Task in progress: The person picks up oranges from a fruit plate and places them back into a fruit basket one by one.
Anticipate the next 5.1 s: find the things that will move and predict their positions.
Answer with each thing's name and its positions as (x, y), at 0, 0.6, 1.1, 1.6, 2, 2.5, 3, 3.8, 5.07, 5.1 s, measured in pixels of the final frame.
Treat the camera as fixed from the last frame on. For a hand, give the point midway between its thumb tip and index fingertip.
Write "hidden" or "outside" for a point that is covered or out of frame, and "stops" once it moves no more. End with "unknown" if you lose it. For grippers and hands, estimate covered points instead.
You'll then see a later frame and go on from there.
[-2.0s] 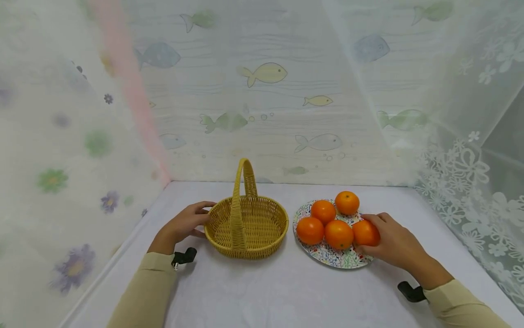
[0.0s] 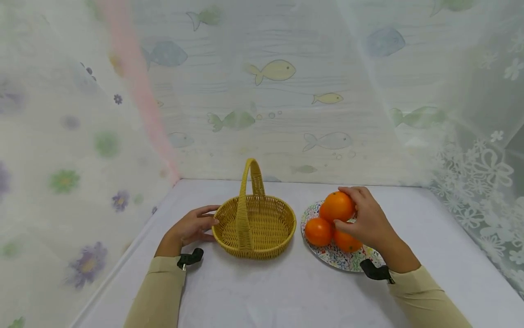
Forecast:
orange: (339, 207) (308, 206) (298, 208) (284, 214) (280, 218) (278, 223) (275, 226) (274, 231) stops
right hand: (334, 205) (306, 206) (297, 208) (282, 215) (279, 220) (276, 224) (274, 227) (274, 229) (313, 204) (314, 204)

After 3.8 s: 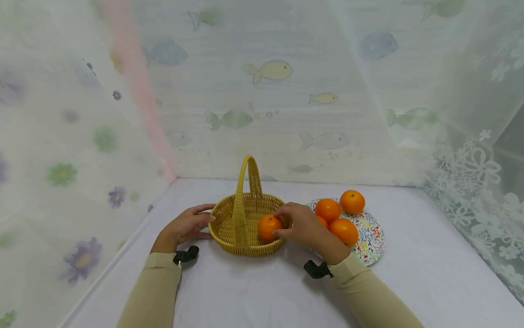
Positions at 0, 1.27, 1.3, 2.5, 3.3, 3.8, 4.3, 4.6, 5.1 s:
orange: (352, 202) (352, 202) (352, 202) (352, 202) (351, 200) (350, 200) (352, 193) (349, 190) (339, 188)
right hand: (271, 225) (309, 202) (310, 201) (337, 195) (343, 199) (344, 198) (345, 189) (342, 185) (333, 183)

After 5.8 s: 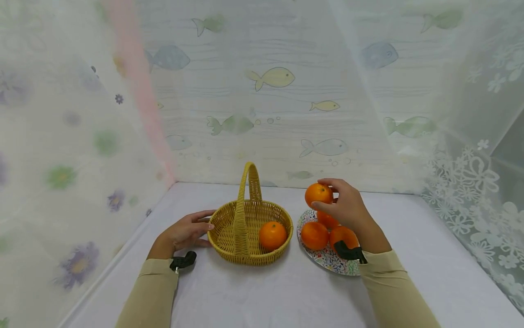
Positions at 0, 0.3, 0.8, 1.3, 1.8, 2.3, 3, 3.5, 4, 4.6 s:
orange: (318, 197) (308, 202) (292, 215) (285, 220) (279, 225) (275, 230) (268, 237) (264, 241) stops
right hand: (312, 192) (302, 199) (285, 214) (278, 219) (270, 224) (267, 229) (261, 236) stops

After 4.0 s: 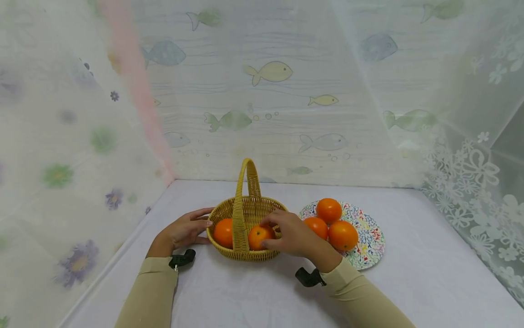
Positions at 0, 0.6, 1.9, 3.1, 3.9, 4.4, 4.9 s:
right hand: (258, 236) (258, 235) (272, 228) (299, 224) (303, 229) stops

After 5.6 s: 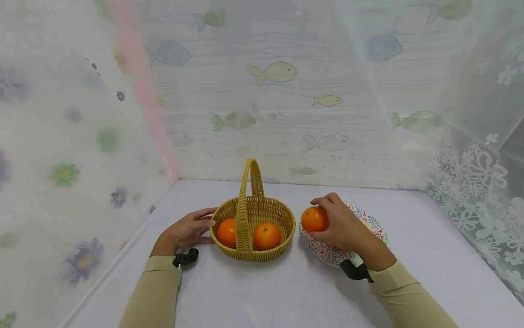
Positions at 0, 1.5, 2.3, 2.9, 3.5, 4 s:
orange: (314, 220) (289, 214) (281, 214) (277, 215) (273, 214) (272, 216)
right hand: (308, 220) (283, 215) (275, 215) (271, 214) stops

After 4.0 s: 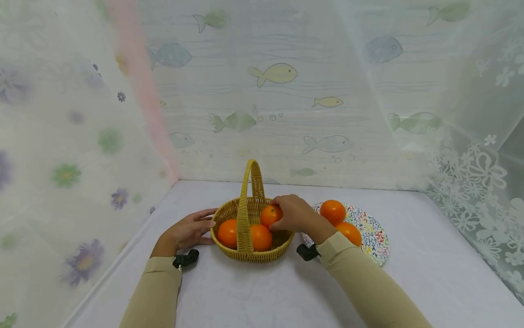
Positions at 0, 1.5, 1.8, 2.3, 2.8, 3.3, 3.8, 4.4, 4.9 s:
right hand: (268, 216) (268, 217) (270, 217) (277, 215) (294, 217) (313, 223) (329, 229) (336, 233) (336, 235)

